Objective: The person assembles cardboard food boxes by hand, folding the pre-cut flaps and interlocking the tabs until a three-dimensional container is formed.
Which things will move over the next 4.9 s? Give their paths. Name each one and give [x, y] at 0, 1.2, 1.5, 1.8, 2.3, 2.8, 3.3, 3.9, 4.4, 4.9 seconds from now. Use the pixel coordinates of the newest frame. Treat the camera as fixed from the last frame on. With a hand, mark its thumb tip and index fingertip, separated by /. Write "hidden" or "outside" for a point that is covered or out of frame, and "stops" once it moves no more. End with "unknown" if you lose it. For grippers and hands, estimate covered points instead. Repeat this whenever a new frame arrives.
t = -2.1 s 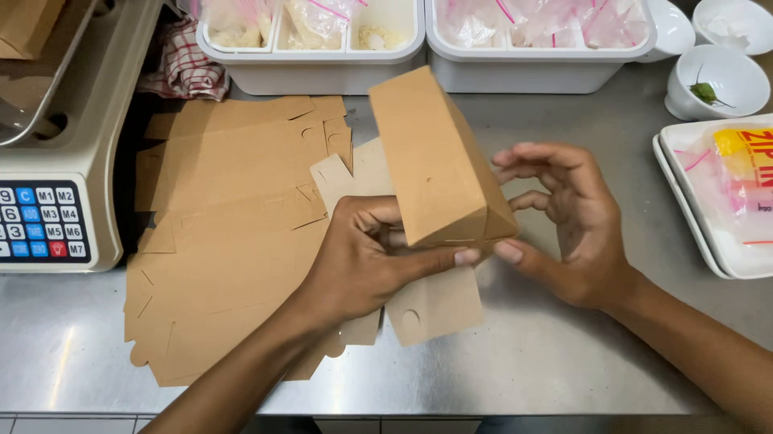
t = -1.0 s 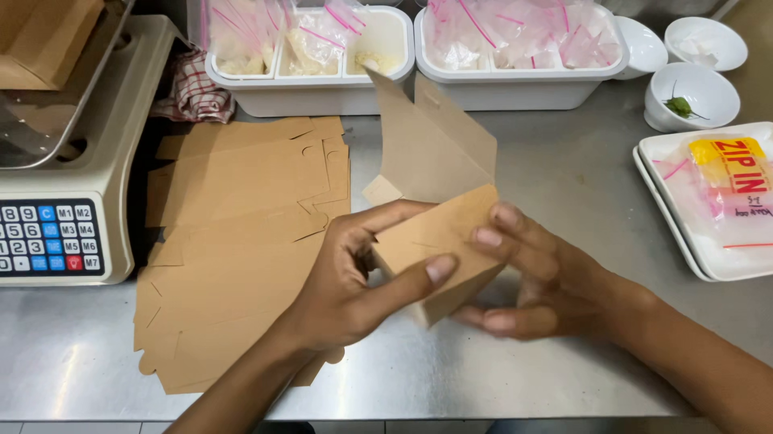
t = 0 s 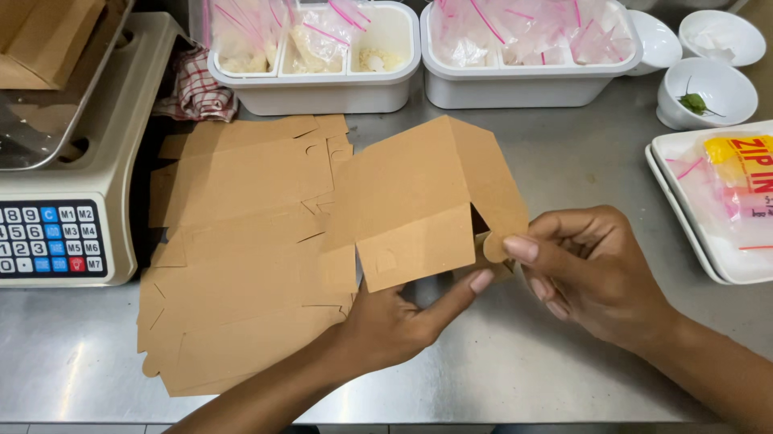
brown cardboard food box: [423, 205] [434, 213] [422, 202] [419, 212] [422, 221] [434, 205] [416, 221] [438, 157] [427, 148] [475, 175]
left hand: [484, 271]/[491, 247] [464, 256]/[457, 227] [469, 250]/[469, 226] [467, 246]/[449, 207] [464, 244]/[453, 203] [478, 263]/[468, 215] [472, 254]/[473, 235] [452, 269]/[441, 200] [426, 230]/[429, 219] [460, 262]/[505, 212]
right hand: [514, 242]/[527, 278] [507, 246]/[532, 260] [506, 239]/[500, 246] [517, 235]/[526, 168] [512, 265]/[504, 137] [517, 245]/[518, 134] [500, 268]/[502, 153] [475, 279]/[540, 135] [458, 268]/[497, 140] [541, 203]/[575, 154]

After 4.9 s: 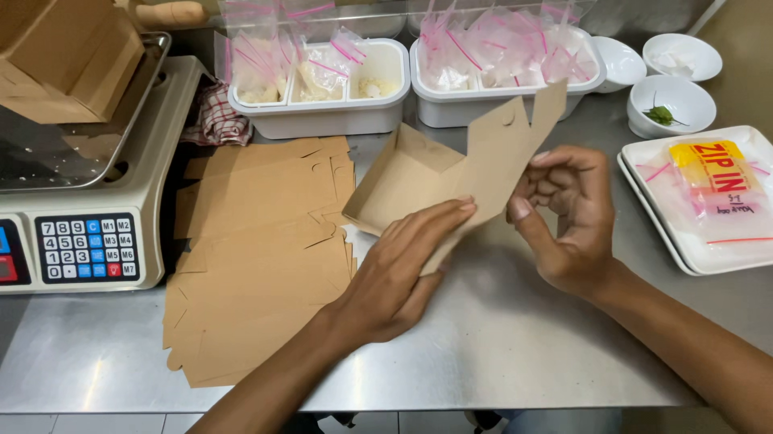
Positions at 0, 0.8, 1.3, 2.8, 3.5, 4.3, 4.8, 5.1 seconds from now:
brown cardboard food box: [453, 181] [445, 199] [435, 194] [411, 186] [401, 186] [399, 190] [404, 190] [406, 189]
left hand: [441, 254]/[476, 209] [414, 247]/[440, 193] [429, 237]/[437, 242] [431, 241]/[432, 234] [448, 242]/[447, 235] [452, 242]/[445, 245] [454, 243]/[442, 254] [453, 244]/[444, 252]
right hand: [514, 204]/[540, 161] [457, 297]/[469, 214] [470, 265]/[497, 228] [491, 239]/[492, 232] [473, 233]/[475, 224] [471, 225]/[474, 221] [470, 228]/[481, 227] [467, 232]/[473, 229]

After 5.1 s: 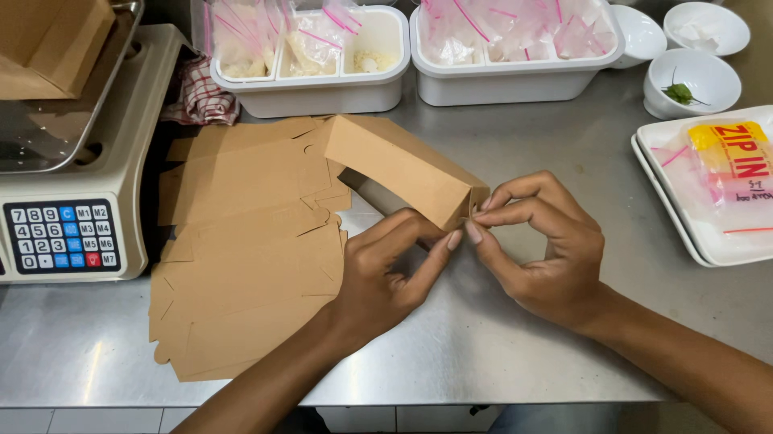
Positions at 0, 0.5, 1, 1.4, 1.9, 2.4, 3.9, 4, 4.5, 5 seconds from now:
brown cardboard food box: [405, 175] [403, 172] [398, 172] [389, 172] [394, 164] [407, 157] [451, 230] [439, 228] [477, 204] [519, 103]
left hand: [455, 234]/[446, 244] [453, 234]/[447, 231] [452, 235]/[442, 232] [457, 242]/[447, 220] [446, 225]/[432, 225] [419, 206]/[414, 196] [417, 257]/[405, 251] [397, 239]/[391, 234] [447, 206]/[450, 180] [539, 108]/[521, 112]
right hand: [471, 222]/[478, 218] [479, 217]/[490, 216] [472, 215]/[474, 209] [468, 225]/[464, 214] [464, 220]/[493, 190] [455, 235]/[465, 195] [524, 156]/[479, 138] [517, 163]/[490, 134] [562, 141]/[555, 114] [573, 133]/[580, 117]

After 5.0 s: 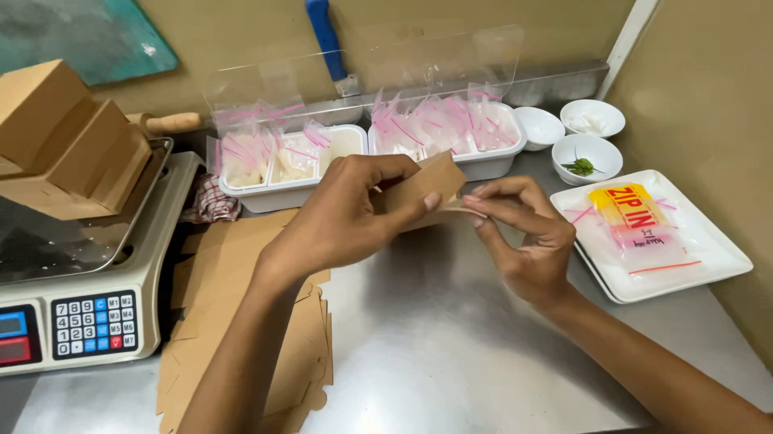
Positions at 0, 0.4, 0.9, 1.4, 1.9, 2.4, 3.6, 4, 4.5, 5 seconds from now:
brown cardboard food box: [423, 199] [386, 256] [409, 265] [413, 252] [414, 244] [408, 257] [422, 278] stops
left hand: [428, 204]/[422, 206] [415, 235]/[408, 244] [426, 270]/[429, 263] [437, 261]/[432, 246] [438, 272]/[441, 259] [401, 308]/[406, 298] [381, 327]/[370, 319] [372, 333]/[371, 324] [382, 334]/[378, 325] [376, 331]/[374, 323]
right hand: [471, 213]/[469, 204] [431, 293]/[421, 282] [463, 287]/[442, 282] [456, 262]/[449, 268] [460, 248]/[442, 248] [432, 304]/[430, 300] [407, 325]/[407, 326] [407, 323]/[410, 322] [408, 327]/[411, 325] [409, 332]/[410, 321]

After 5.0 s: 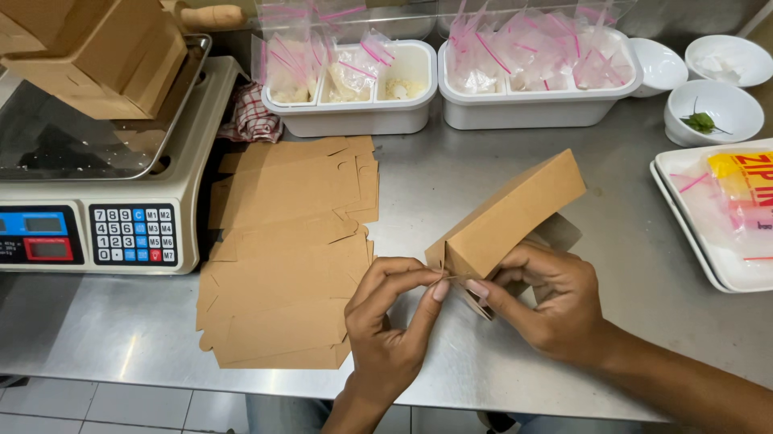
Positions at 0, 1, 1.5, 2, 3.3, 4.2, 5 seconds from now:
brown cardboard food box: [507, 229] [507, 233] [516, 237] [502, 269] [432, 291] [419, 271] [445, 227]
left hand: [441, 284]/[441, 275] [457, 291]/[448, 279] [445, 284]/[435, 272] [408, 269]/[403, 260] [337, 266]/[311, 255] [333, 259]/[323, 221] [448, 325]/[343, 232]
right hand: [475, 288]/[477, 276] [471, 286]/[471, 272] [471, 292]/[455, 281] [478, 316]/[451, 285] [487, 359]/[484, 233] [469, 346]/[506, 182] [504, 247]/[521, 199]

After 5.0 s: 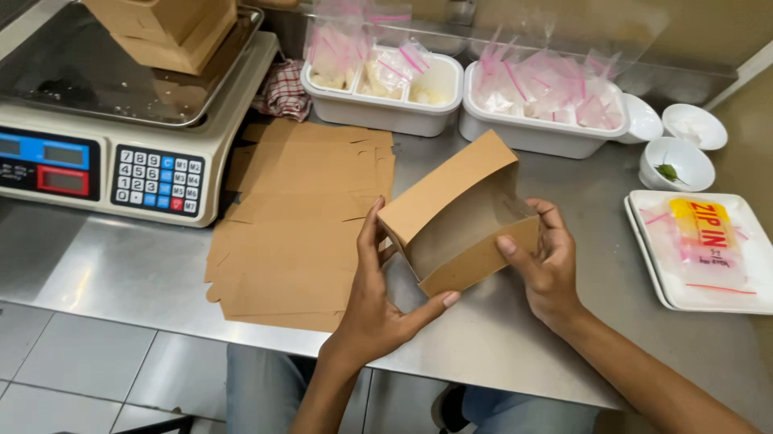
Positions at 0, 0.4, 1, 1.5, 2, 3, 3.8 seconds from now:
brown cardboard food box: [459, 217] [456, 213] [447, 231] [455, 240] [479, 240] [484, 262] [478, 253]
left hand: [454, 297]/[375, 204] [452, 292]/[359, 203] [372, 247]/[378, 231] [388, 262]/[390, 228] [428, 298]/[429, 232] [464, 309]/[467, 252] [450, 304]/[434, 228]
right hand: [504, 242]/[521, 206] [513, 251]/[524, 212] [518, 259]/[521, 218] [519, 261]/[520, 217] [528, 237]/[541, 208] [502, 274]/[543, 202] [506, 266]/[507, 215]

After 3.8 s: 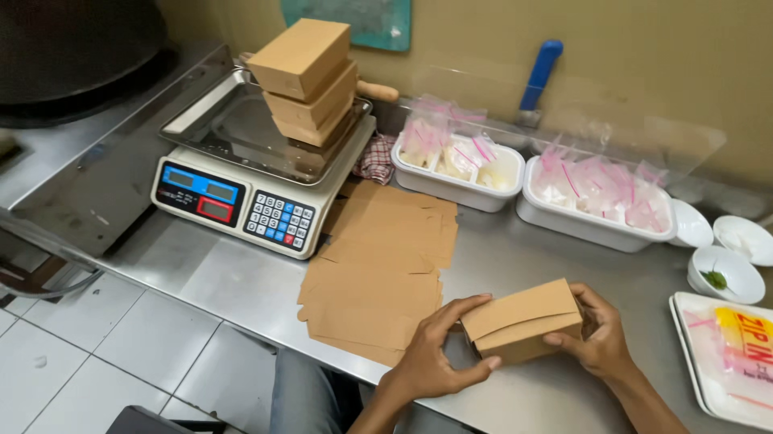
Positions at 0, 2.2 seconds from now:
brown cardboard food box: [522, 323] [270, 136]
left hand: [495, 361]/[489, 297] [255, 162]/[252, 126]
right hand: [545, 339]/[551, 294] [590, 314]/[582, 313]

